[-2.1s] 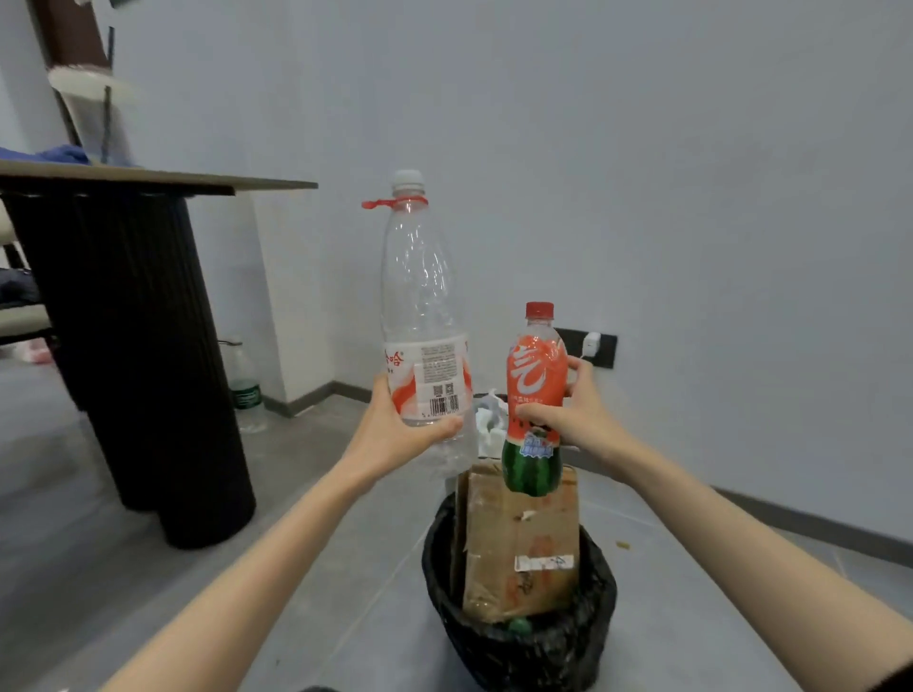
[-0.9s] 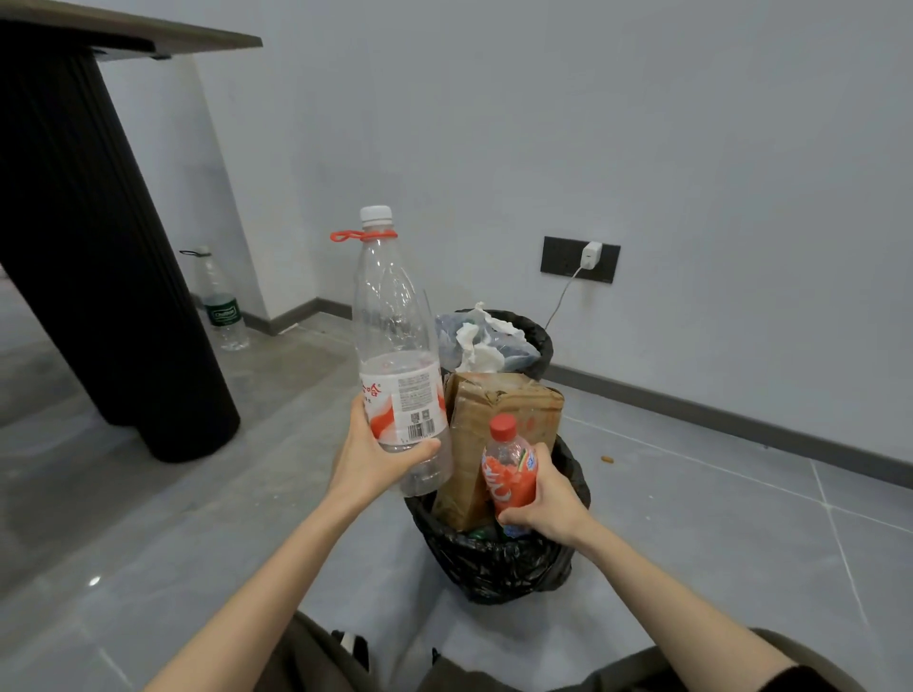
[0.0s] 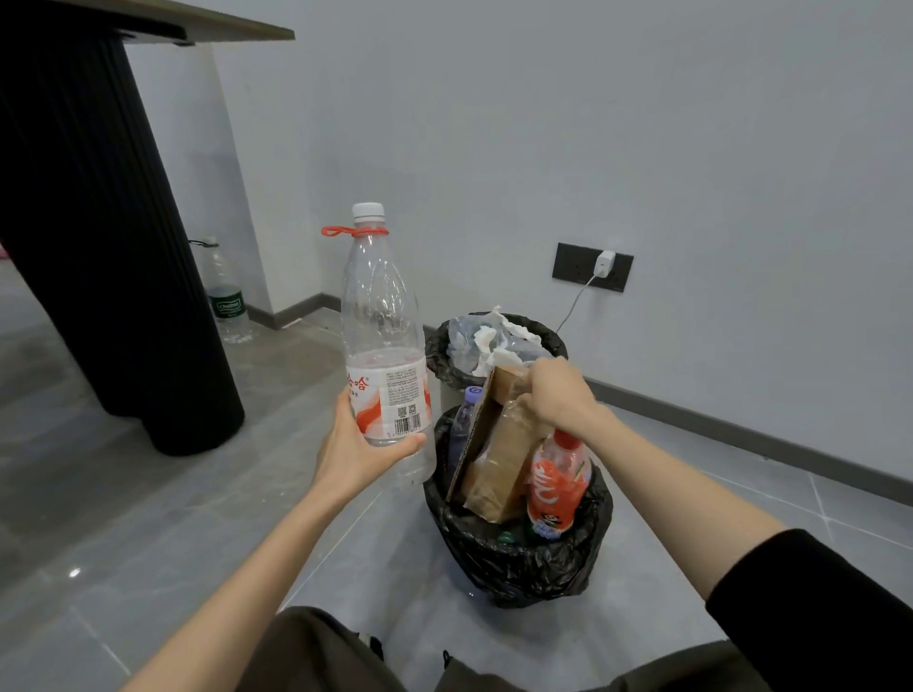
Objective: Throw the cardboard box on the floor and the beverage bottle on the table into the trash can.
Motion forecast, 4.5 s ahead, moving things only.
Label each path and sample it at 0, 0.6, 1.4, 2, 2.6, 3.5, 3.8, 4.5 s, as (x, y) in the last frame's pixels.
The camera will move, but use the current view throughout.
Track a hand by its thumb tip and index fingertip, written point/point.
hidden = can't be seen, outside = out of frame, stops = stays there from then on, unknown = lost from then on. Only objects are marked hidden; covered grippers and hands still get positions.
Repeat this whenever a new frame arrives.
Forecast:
large clear bottle with red handle: (384, 350) (421, 367) (517, 347) (553, 408) (573, 419) (552, 433) (512, 384) (485, 420)
brown cardboard box: (505, 439) (546, 415) (671, 379) (701, 409) (750, 448) (730, 467) (726, 469) (697, 434)
left hand: (424, 439)/(363, 381) (462, 449)/(399, 398) (532, 431)/(485, 368) (521, 473)/(513, 405) (528, 451)/(550, 386) (511, 471)/(521, 408) (528, 447)/(497, 386) (514, 457)/(462, 426)
right hand: (529, 396)/(539, 402) (572, 375)/(581, 387) (676, 361)/(653, 358) (698, 390)/(683, 399) (759, 417)/(747, 436) (744, 438)/(729, 442) (739, 439)/(724, 444) (717, 401)/(707, 408)

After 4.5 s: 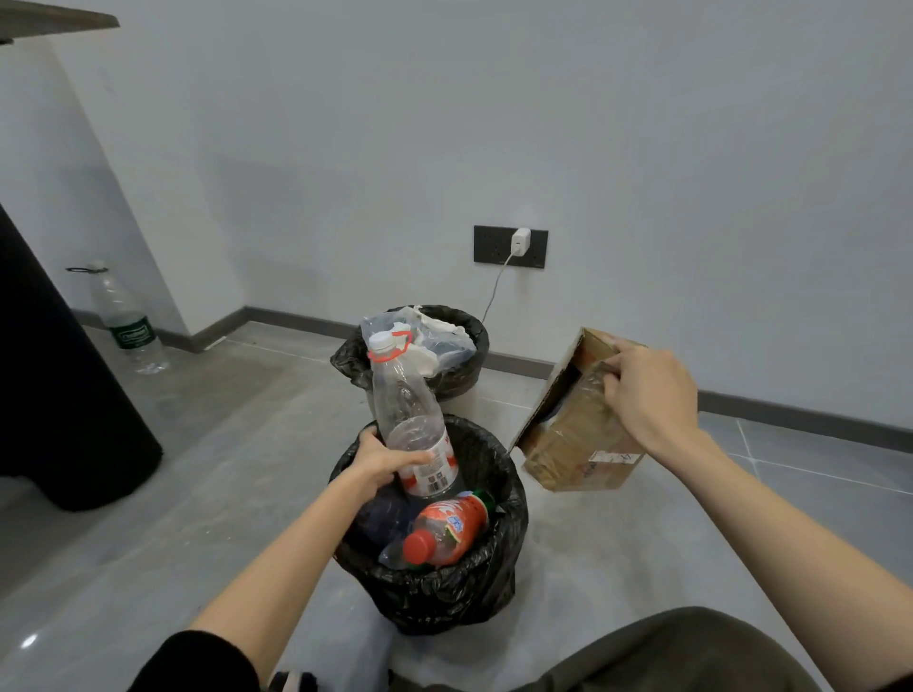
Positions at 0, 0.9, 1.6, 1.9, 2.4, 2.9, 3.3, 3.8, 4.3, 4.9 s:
large clear bottle with red handle: (409, 421) (394, 458) (389, 442) stops
brown cardboard box: (585, 414) (491, 372) (420, 252) (412, 285) (407, 325) (416, 305) (417, 272) (428, 259) (441, 331) (427, 347)
left hand: (433, 457)/(383, 432) (353, 415)/(332, 381) (335, 336)/(313, 300) (373, 305)/(347, 229) (395, 317)/(390, 260) (405, 293)/(403, 243) (395, 278)/(374, 224) (411, 281)/(372, 231) (424, 349)/(395, 310) (386, 379)/(354, 338)
right hand: (616, 373)/(610, 380) (514, 317)/(499, 327) (462, 214)/(455, 221) (452, 246)/(448, 264) (440, 270)/(452, 282) (453, 246)/(461, 264) (416, 203)/(425, 224) (362, 200)/(376, 218) (396, 289)/(402, 261) (383, 311)/(390, 285)

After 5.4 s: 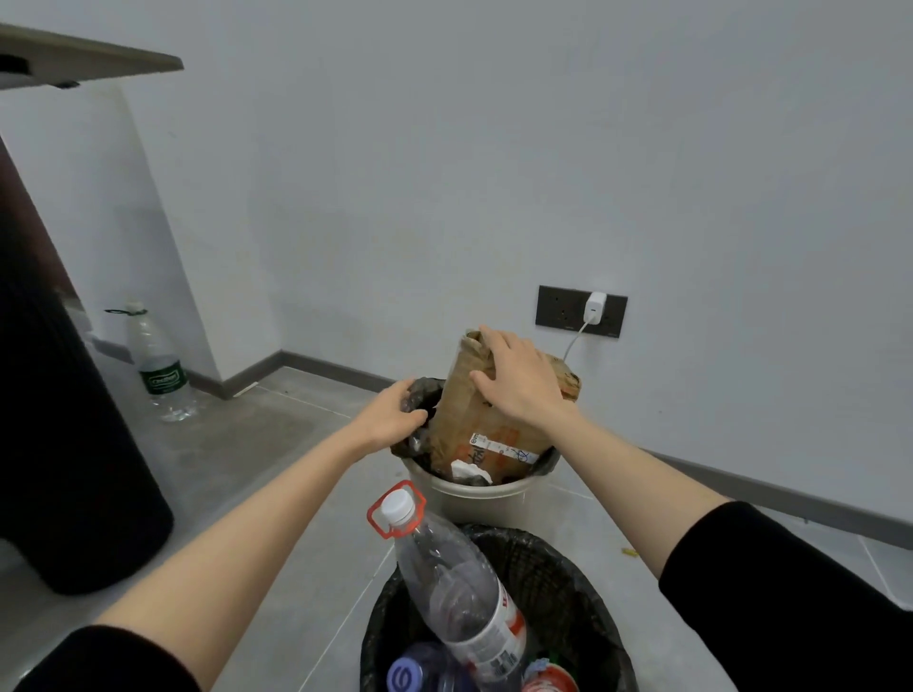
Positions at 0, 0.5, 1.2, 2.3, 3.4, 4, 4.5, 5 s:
left hand: (425, 410)/(417, 375) (311, 341)/(321, 301) outside outside outside outside outside outside
right hand: (473, 367)/(483, 324) (409, 308)/(403, 282) outside outside outside outside outside unknown

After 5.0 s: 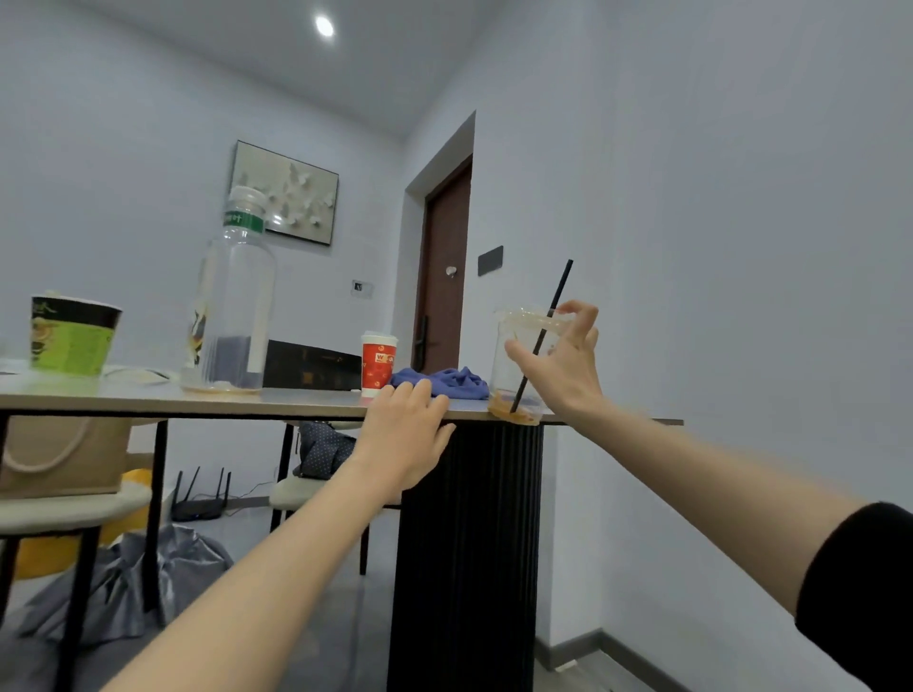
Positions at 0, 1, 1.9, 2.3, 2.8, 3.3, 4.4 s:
clear plastic cup with black straw: (525, 367) (436, 428) (604, 429) outside outside outside outside
clear square bottle with green neck band: (233, 297) (238, 289) (451, 263) (720, 337) outside outside hidden
left hand: (458, 414)/(444, 399) (292, 351)/(173, 305) (508, 319)/(413, 302) (810, 407)/(658, 370) outside outside outside
right hand: (504, 332)/(554, 310) (410, 398)/(468, 350) (580, 388)/(646, 348) outside outside outside outside

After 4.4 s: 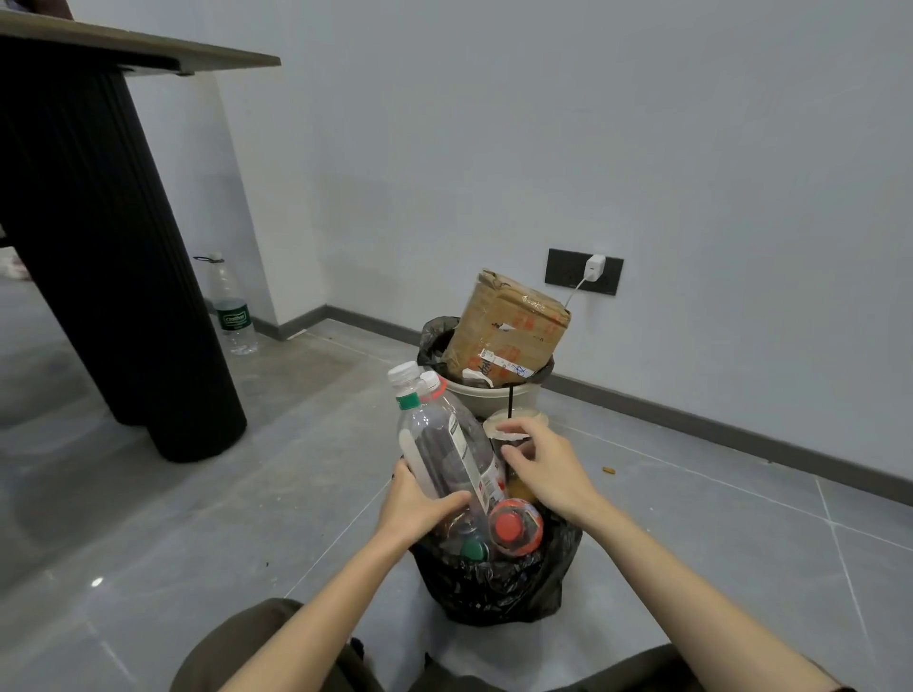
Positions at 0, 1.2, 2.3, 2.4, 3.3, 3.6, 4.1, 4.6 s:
clear plastic cup with black straw: (515, 449) outside stops
clear square bottle with green neck band: (439, 464) (444, 456) (874, 425) stops
blue trash can with black liner: (499, 556) (501, 543) (785, 518) (815, 514) (891, 511) stops
left hand: (473, 495)/(420, 464) (402, 460)/(432, 474) (722, 430)/(735, 457) (760, 432)/(769, 460) (801, 429)/(793, 419) (744, 386)/(739, 369) (572, 351)/(573, 321) (496, 297)/(500, 262)
right hand: (507, 446)/(495, 428) (459, 569)/(441, 468) (772, 500)/(757, 447) (810, 504)/(796, 455) (860, 482)/(862, 450) (815, 436)/(810, 406) (713, 390)/(691, 356) (625, 381)/(609, 349)

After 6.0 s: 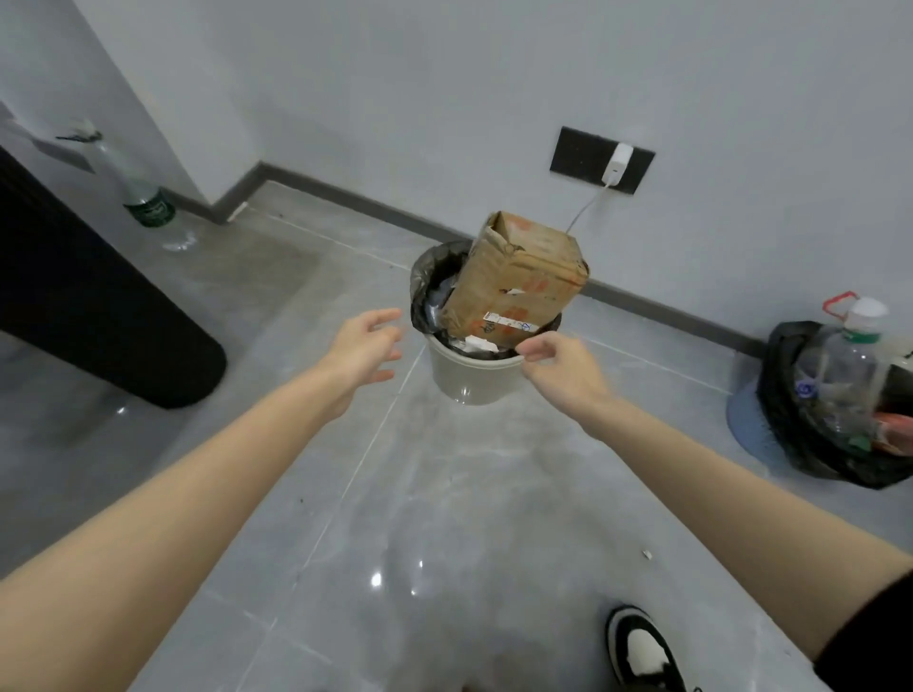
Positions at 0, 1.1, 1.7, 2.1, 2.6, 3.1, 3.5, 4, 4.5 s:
gray trash can with black liner: (479, 342) (479, 342) (478, 340) (474, 378) (527, 336) (584, 346) (631, 374) (665, 376) (726, 396)
left hand: (398, 330)/(399, 311) (370, 45)/(380, 79) (439, 233)/(448, 235) (440, 272)/(450, 269) (503, 221)/(510, 224) (575, 217)/(582, 221) (640, 261)/(643, 263) (690, 294)/(690, 292) (756, 314)/(756, 311)
right hand: (531, 363)/(515, 348) (613, 220)/(610, 225) (541, 309)/(560, 315) (545, 347)/(545, 345) (600, 306)/(604, 302) (689, 309)/(695, 306) (763, 358)/(765, 350) (815, 372)/(820, 359) (890, 390)/(891, 383)

